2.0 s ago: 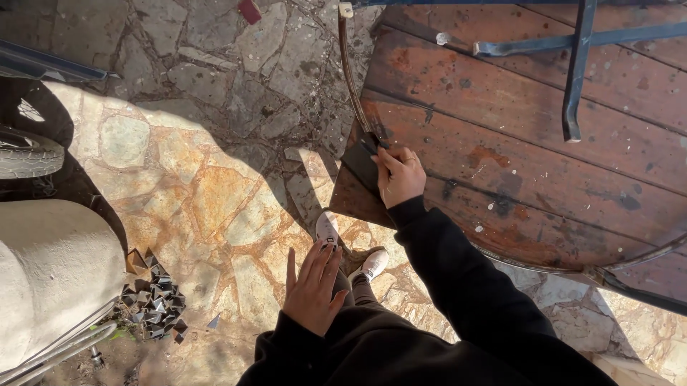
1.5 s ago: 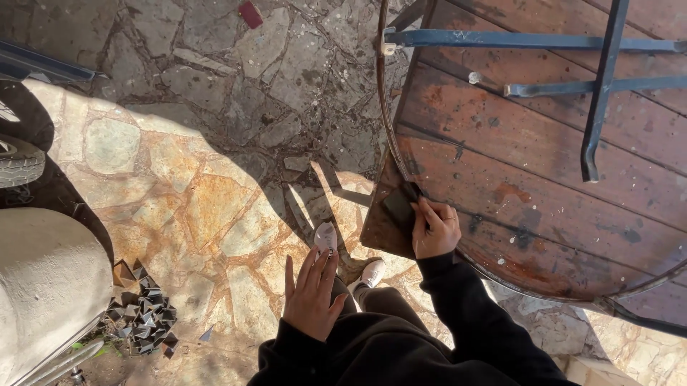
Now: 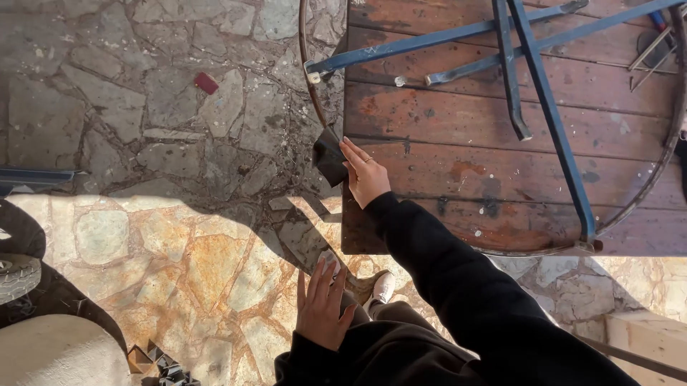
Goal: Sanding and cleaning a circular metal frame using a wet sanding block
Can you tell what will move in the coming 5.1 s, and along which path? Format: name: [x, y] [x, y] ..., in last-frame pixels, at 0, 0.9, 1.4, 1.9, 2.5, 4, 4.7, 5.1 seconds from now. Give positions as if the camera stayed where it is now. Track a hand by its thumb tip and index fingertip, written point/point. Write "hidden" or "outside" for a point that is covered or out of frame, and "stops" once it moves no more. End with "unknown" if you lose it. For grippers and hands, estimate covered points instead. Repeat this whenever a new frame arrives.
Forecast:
dark sandpaper sheet: [330, 157] [556, 240] outside outside outside hidden hidden hidden
dark blue-green patterned rag: hidden outside outside outside outside [603, 296] [571, 287] [580, 248]
left hand: [356, 302]/[344, 270] [402, 289]/[400, 245] [515, 287]/[519, 256] [551, 287]/[564, 252] [602, 280]/[616, 250] [568, 299]/[555, 269] [496, 294]/[497, 270] [492, 289]/[491, 265]
right hand: [355, 162]/[343, 141] [549, 261]/[548, 247] outside outside outside [620, 296]/[626, 269] [611, 244]/[608, 235] [596, 249]/[601, 235]

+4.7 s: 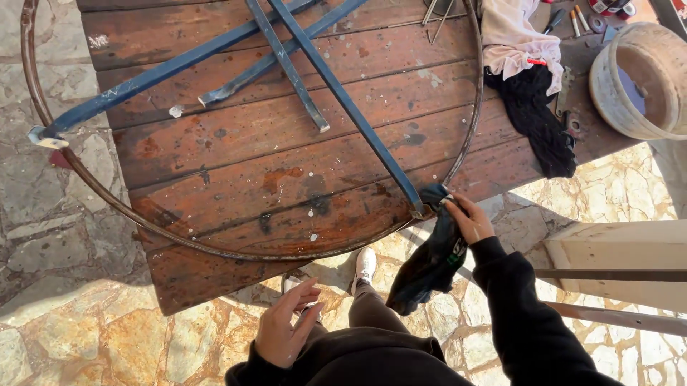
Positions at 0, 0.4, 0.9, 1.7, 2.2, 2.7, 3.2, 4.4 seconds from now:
dark blue-green patterned rag: [432, 253] [429, 211] [393, 237] [389, 231] [277, 295] [321, 255] [272, 250] [159, 194]
left hand: [319, 305]/[315, 278] [313, 301]/[306, 276] [303, 301]/[298, 275] [216, 295]/[196, 273] [211, 253]/[172, 227] [214, 247]/[165, 229] [209, 326]/[154, 327] outside
right hand: [448, 199]/[449, 190] [439, 208]/[444, 191] [395, 239]/[403, 205] [393, 247]/[401, 218] [283, 286]/[297, 249] [334, 271]/[324, 246] [291, 259]/[265, 236] [72, 153]/[60, 134]

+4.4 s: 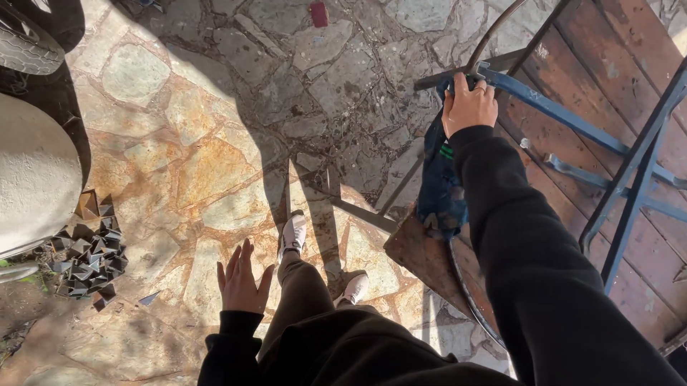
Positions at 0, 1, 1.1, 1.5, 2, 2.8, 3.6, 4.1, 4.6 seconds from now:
dark blue-green patterned rag: [442, 166] [433, 137] [432, 144] [431, 163] [487, 218] [432, 230] [522, 372] [479, 359] [498, 377]
left hand: [273, 266]/[248, 239] [282, 210]/[277, 191] [283, 207]/[279, 189] [275, 214]/[272, 196] [300, 204]/[299, 180] [328, 230]/[324, 189] [374, 311]/[366, 263] [381, 324]/[379, 284] [392, 325]/[396, 285]
right hand: [449, 92]/[459, 74] [445, 124]/[444, 105] [441, 134]/[438, 118] [445, 161]/[438, 140] [479, 213]/[505, 189] [427, 243]/[436, 215] [508, 375]/[507, 356] [490, 383]/[493, 357] outside/[515, 375]

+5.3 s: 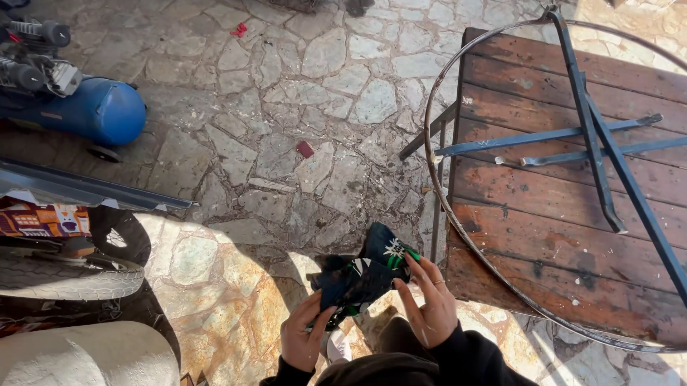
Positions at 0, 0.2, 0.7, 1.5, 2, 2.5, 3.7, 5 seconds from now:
dark blue-green patterned rag: [360, 274] [374, 242] [393, 172] [421, 86] [432, 117] [416, 117] [419, 109] [436, 82]
left hand: [331, 308]/[332, 296] [341, 261]/[340, 249] [373, 192]/[372, 189] [419, 110]/[430, 110] [415, 136]/[426, 137] [413, 157]/[428, 155] [413, 133]/[425, 138] [438, 87]/[442, 84]
right hand: [398, 283]/[406, 255] [425, 250]/[436, 231] [423, 183]/[431, 162] [393, 144]/[385, 153] [409, 186]/[415, 198] [435, 166]/[447, 169] [437, 145]/[458, 135] [434, 142]/[458, 129]

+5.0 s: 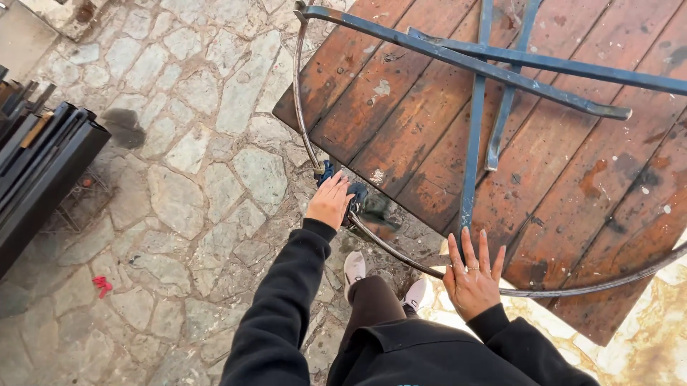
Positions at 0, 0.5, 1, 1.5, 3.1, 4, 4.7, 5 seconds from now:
dark blue-green patterned rag: [346, 191] [308, 123] [309, 162] [464, 359] outside hidden hidden outside
left hand: [354, 193]/[349, 183] [304, 117]/[303, 103] [324, 178]/[326, 163] [455, 339]/[454, 341] outside outside outside outside
right hand: [448, 268]/[451, 237] [455, 269]/[457, 237] [445, 260]/[457, 233] [497, 378]/[527, 362] outside outside outside outside

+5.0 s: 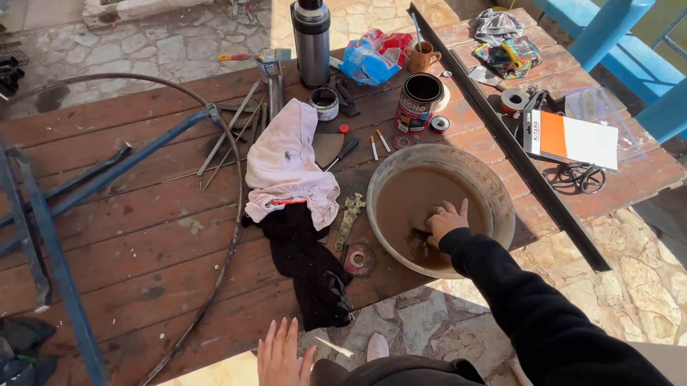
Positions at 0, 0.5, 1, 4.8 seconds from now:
dark sandpaper sheet: [421, 236] [456, 177] [414, 219] outside
left hand: [314, 345]/[295, 321] [327, 358]/[308, 334] [313, 378]/[294, 356] outside
right hand: [429, 239]/[432, 234] [489, 167]/[494, 170] [420, 208]/[431, 196] outside

